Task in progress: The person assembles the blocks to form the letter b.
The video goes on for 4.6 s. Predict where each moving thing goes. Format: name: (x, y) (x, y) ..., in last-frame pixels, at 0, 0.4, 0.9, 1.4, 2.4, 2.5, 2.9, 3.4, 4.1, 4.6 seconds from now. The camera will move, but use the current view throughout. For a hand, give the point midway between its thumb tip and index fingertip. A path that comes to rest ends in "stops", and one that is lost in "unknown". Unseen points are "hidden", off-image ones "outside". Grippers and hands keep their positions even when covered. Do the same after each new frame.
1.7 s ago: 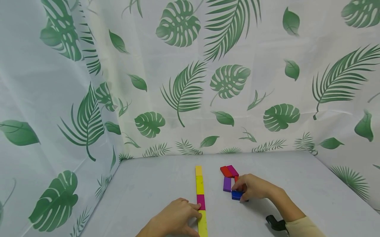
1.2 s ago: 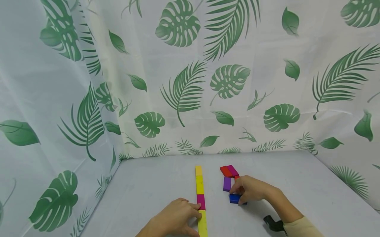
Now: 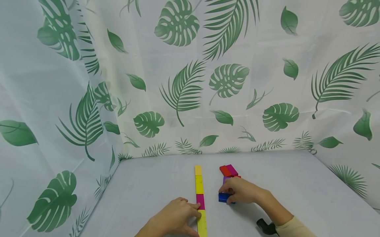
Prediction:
blue block: (226, 197) (221, 196) (218, 196) (216, 196) (213, 197) stops
right hand: (228, 198) (224, 197) (223, 197) (221, 198) (219, 198) stops

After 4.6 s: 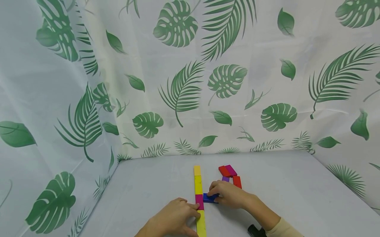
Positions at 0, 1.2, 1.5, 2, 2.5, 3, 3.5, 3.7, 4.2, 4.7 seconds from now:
purple block: (226, 179) (226, 179) (226, 179) (226, 179) (226, 179) (225, 186) (225, 186) stops
right hand: (217, 200) (215, 196) (217, 189) (222, 184) (226, 185) (228, 186) (229, 184) (229, 185) (229, 186) (228, 190)

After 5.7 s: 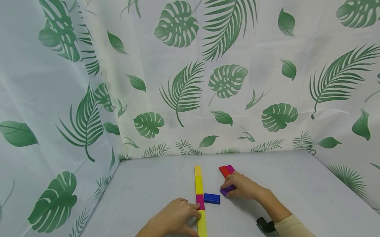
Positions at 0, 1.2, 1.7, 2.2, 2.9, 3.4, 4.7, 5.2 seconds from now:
purple block: (227, 190) (228, 192) (227, 193) (229, 196) (230, 199) (230, 200) stops

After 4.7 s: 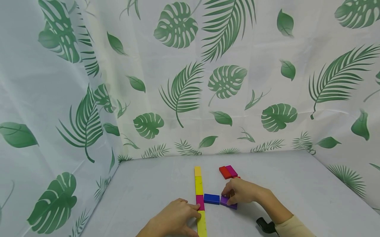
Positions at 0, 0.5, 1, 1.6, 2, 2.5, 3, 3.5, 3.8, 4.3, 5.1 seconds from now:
right hand: (229, 200) (229, 200) (229, 200) (229, 200) (228, 200) (229, 201) (228, 201) (228, 201) (228, 199) (227, 188) (234, 181)

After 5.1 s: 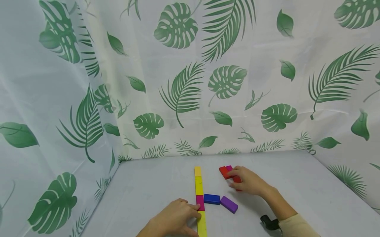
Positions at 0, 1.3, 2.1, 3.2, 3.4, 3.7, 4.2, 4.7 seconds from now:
red block: (237, 182) (238, 183) (243, 189) (246, 199) (247, 202) (247, 202) (247, 205) (248, 211)
right hand: (234, 181) (240, 183) (245, 190) (250, 197) (251, 198) (251, 198) (251, 201) (252, 205)

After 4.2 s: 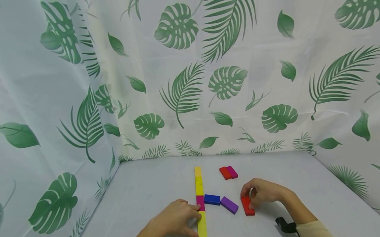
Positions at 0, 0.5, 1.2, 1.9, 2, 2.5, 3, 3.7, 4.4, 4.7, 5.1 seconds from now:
red block: (248, 206) (248, 212) (247, 214) (247, 216) (247, 216) (246, 218) (245, 219) (244, 220) stops
right hand: (251, 202) (252, 206) (251, 207) (251, 208) (251, 208) (251, 210) (250, 211) stops

